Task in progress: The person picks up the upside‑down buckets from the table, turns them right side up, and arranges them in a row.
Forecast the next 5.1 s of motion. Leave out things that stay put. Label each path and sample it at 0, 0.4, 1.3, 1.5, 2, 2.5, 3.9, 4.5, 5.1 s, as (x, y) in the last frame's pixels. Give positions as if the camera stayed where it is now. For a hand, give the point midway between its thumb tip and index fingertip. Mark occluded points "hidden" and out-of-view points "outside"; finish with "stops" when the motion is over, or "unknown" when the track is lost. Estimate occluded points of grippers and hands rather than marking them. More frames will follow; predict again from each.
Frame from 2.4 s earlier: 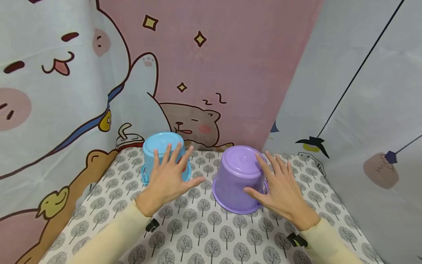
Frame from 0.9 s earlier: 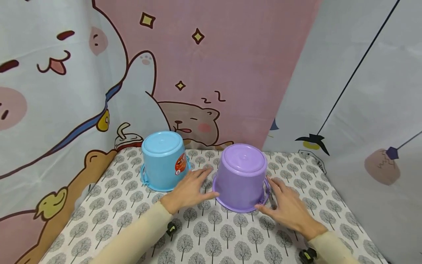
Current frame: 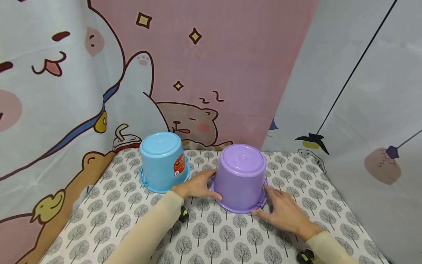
purple plastic bucket: (241, 178) (241, 178) (241, 175) (241, 174) (240, 168) (242, 161) (238, 158) (247, 153) (264, 157)
left hand: (227, 182) (229, 183) (228, 180) (228, 179) (224, 175) (220, 173) (213, 159) (227, 151) (245, 148)
right hand: (262, 197) (262, 199) (265, 194) (264, 193) (265, 190) (268, 188) (271, 172) (281, 157) (295, 152)

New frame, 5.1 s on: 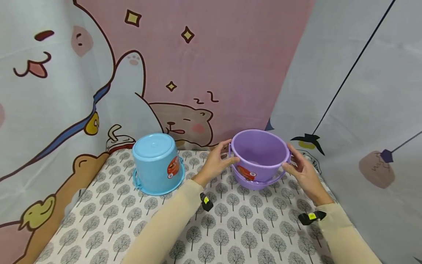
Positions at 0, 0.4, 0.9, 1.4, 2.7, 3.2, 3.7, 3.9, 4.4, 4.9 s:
light blue plastic bucket: (157, 164) (157, 164) (157, 164) (157, 164) (159, 163) (156, 160) (159, 156) (159, 156) (160, 154) (162, 153)
left hand: (240, 149) (234, 153) (190, 159) (150, 163) (151, 177) (145, 175) (146, 171) stops
right hand: (290, 154) (289, 152) (240, 168) (203, 167) (178, 170) (181, 169) (186, 168) (187, 169) (191, 169) (194, 169)

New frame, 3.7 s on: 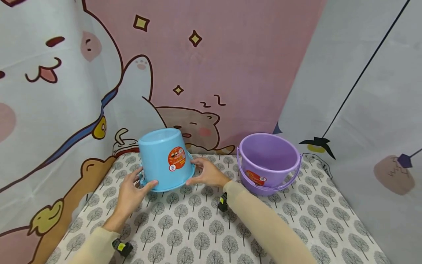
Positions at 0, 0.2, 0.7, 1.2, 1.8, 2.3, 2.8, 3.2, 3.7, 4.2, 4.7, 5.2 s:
light blue plastic bucket: (166, 160) (166, 160) (167, 158) (169, 157) (172, 153) (175, 151) (176, 152) (177, 157) (179, 161) (183, 161) (188, 159) (193, 159)
left hand: (153, 175) (152, 174) (153, 173) (153, 172) (154, 173) (154, 173) (153, 171) (154, 172) (156, 174) (158, 173) (163, 166) (169, 159)
right hand: (192, 172) (194, 173) (197, 173) (201, 173) (204, 171) (208, 170) (210, 167) (211, 167) (213, 170) (217, 168) (221, 161) (224, 153)

